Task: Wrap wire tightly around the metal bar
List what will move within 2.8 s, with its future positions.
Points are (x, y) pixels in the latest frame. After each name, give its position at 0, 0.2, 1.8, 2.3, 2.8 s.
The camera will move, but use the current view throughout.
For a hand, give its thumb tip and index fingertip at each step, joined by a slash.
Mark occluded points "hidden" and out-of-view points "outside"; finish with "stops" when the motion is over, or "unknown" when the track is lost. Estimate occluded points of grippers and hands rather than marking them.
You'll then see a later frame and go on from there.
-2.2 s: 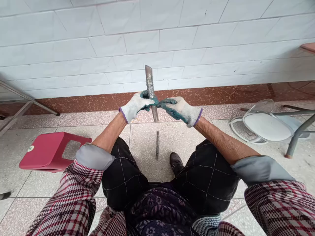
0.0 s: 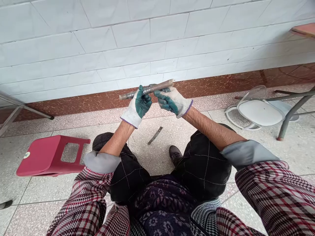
long wire-wrapped bar: (147, 90) (154, 87) hidden (133, 97) (148, 123)
short wire-wound stick: (155, 136) (157, 138) hidden (163, 129) (160, 134)
left hand: (141, 84)/(146, 88) (153, 94)/(156, 102) unknown
right hand: (151, 90)/(159, 95) (155, 85)/(155, 87) unknown

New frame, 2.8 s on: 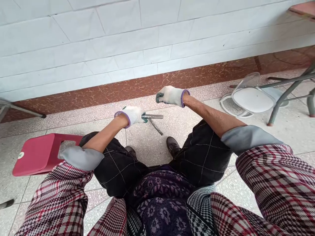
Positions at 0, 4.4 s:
long wire-wrapped bar: (143, 116) (140, 110)
short wire-wound stick: (156, 127) (163, 123)
left hand: (145, 121)/(141, 117) (139, 113)/(137, 111)

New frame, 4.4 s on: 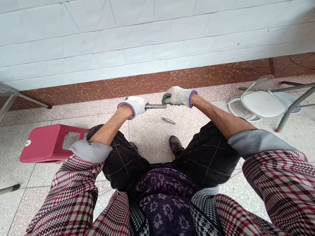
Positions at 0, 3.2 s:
long wire-wrapped bar: (146, 106) (146, 99)
short wire-wound stick: (168, 121) (159, 124)
right hand: (165, 103)/(162, 104) (159, 106)/(156, 105)

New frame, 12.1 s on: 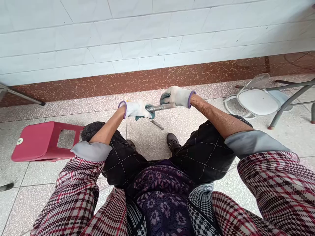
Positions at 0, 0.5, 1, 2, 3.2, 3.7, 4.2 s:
long wire-wrapped bar: hidden (148, 91) (155, 90) (170, 88) (189, 98) (189, 88) (186, 115)
short wire-wound stick: (157, 125) (161, 126) (167, 126) (161, 108) (161, 118) (154, 117) (153, 111)
right hand: (163, 103)/(161, 105) (159, 101)/(155, 104) (169, 77)/(162, 74) (169, 98)/(168, 93) (193, 103)/(190, 101) (187, 96)/(182, 91) (185, 116)/(183, 113)

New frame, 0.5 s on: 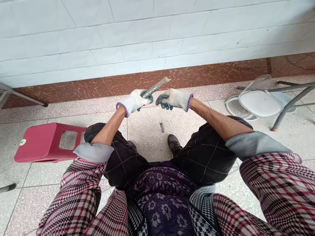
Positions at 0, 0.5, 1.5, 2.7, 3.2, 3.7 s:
long wire-wrapped bar: (149, 92) (156, 91) (171, 89) (190, 99) (190, 89) (187, 116)
short wire-wound stick: (162, 127) (168, 127) (162, 109) (162, 119) (155, 118) (154, 112)
right hand: (160, 103)/(156, 105) (170, 79)/(163, 76) (170, 99)/(169, 95) (194, 105)/(191, 103) (187, 97)/(183, 93) (186, 118)/(184, 114)

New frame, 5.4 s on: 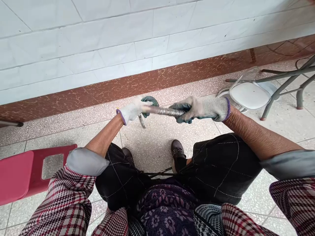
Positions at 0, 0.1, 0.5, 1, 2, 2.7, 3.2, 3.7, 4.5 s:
long wire-wrapped bar: (176, 113) (175, 107) (176, 102) (176, 107) (174, 101) (178, 117) (174, 107) (175, 108) (176, 119)
short wire-wound stick: (142, 121) (143, 122) (150, 128) (149, 128) (146, 128) (148, 129) (156, 137) (153, 127) (151, 131)
left hand: (154, 105)/(156, 106) (154, 102)/(156, 105) (157, 117)/(161, 116) unknown
right hand: (178, 124)/(170, 118) (175, 120)/(168, 113) (179, 107)/(173, 102) (176, 119)/(169, 112) (173, 111)/(167, 105) (178, 125)/(169, 119) (179, 111)/(174, 108) (174, 119)/(167, 113) (178, 125)/(173, 122)

